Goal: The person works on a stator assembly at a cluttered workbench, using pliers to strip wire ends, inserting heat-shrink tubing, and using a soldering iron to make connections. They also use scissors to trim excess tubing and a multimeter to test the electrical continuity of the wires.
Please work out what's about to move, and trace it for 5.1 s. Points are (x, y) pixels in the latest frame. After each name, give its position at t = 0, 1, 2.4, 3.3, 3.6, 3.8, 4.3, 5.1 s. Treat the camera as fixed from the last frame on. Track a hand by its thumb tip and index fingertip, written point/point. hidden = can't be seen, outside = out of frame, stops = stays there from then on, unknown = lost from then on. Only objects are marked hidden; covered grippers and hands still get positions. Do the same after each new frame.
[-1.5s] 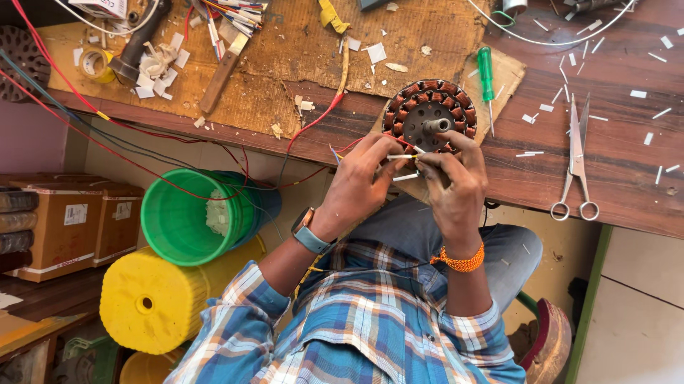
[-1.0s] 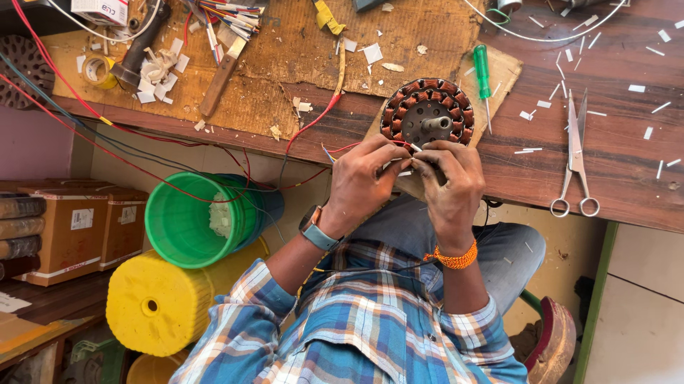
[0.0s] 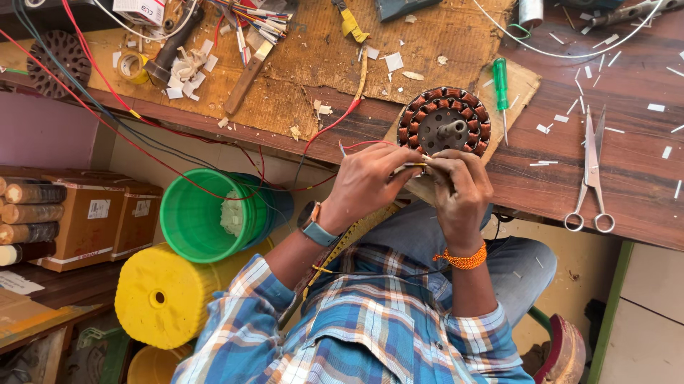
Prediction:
left hand: (418, 173)/(416, 157) (422, 167)/(430, 155) (401, 179)/(405, 165) (402, 177)/(407, 164) (409, 172)/(411, 160) (406, 170)/(405, 160) (398, 182)/(394, 169) (409, 186)/(407, 178)
right hand: (430, 165)/(432, 157) (432, 174)/(438, 154) (420, 174)/(423, 163) (419, 175)/(425, 161) (416, 174)/(422, 160) (412, 173)/(417, 159) (413, 173)/(418, 166) (422, 183)/(430, 175)

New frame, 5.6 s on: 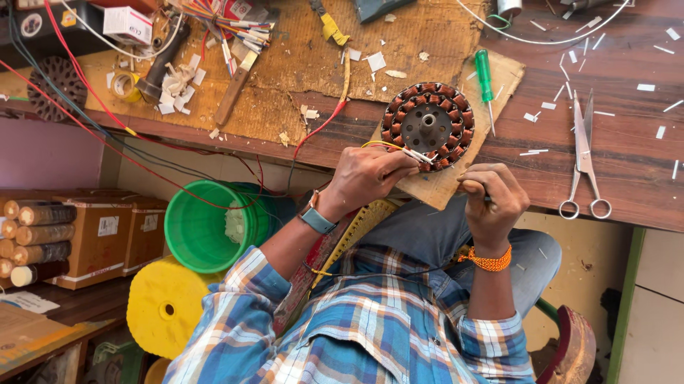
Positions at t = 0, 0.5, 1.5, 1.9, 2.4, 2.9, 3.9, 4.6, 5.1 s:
left hand: (413, 172)/(416, 166) (394, 172)/(401, 161) (404, 161)/(405, 149) (404, 159)/(405, 146) (402, 162)/(401, 153) (411, 167)/(408, 154) (399, 163)/(405, 155) (397, 163)/(410, 154) (410, 165)/(415, 140)
right hand: (464, 175)/(466, 174) (458, 174)/(464, 176) (462, 176)/(467, 179) (464, 175)/(469, 179) (464, 169)/(468, 172) (427, 156)/(426, 147) (416, 160)/(417, 147) (434, 164)/(430, 150) (432, 164)/(429, 150)

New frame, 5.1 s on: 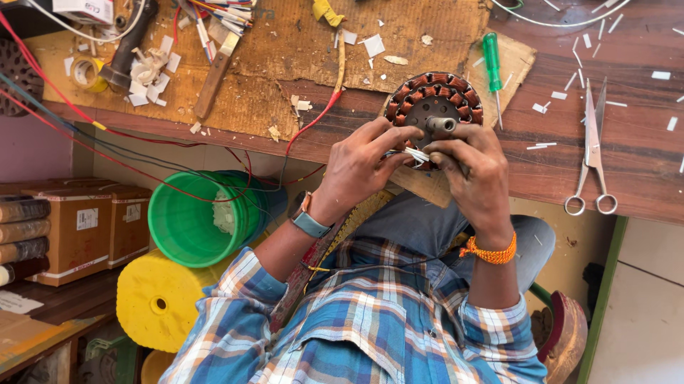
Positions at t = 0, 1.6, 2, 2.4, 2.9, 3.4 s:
steel scissors: (592, 154) (585, 153) (588, 155) (593, 161) (662, 283) (610, 259)
off-white strip of tape: hidden hidden outside (557, 110) (546, 231) (550, 236)
right hand: (433, 156)/(431, 142) (581, 205)/(609, 191) (575, 205)/(620, 185) (569, 212)/(638, 178) (554, 250)/(579, 233) (541, 233)/(557, 236)

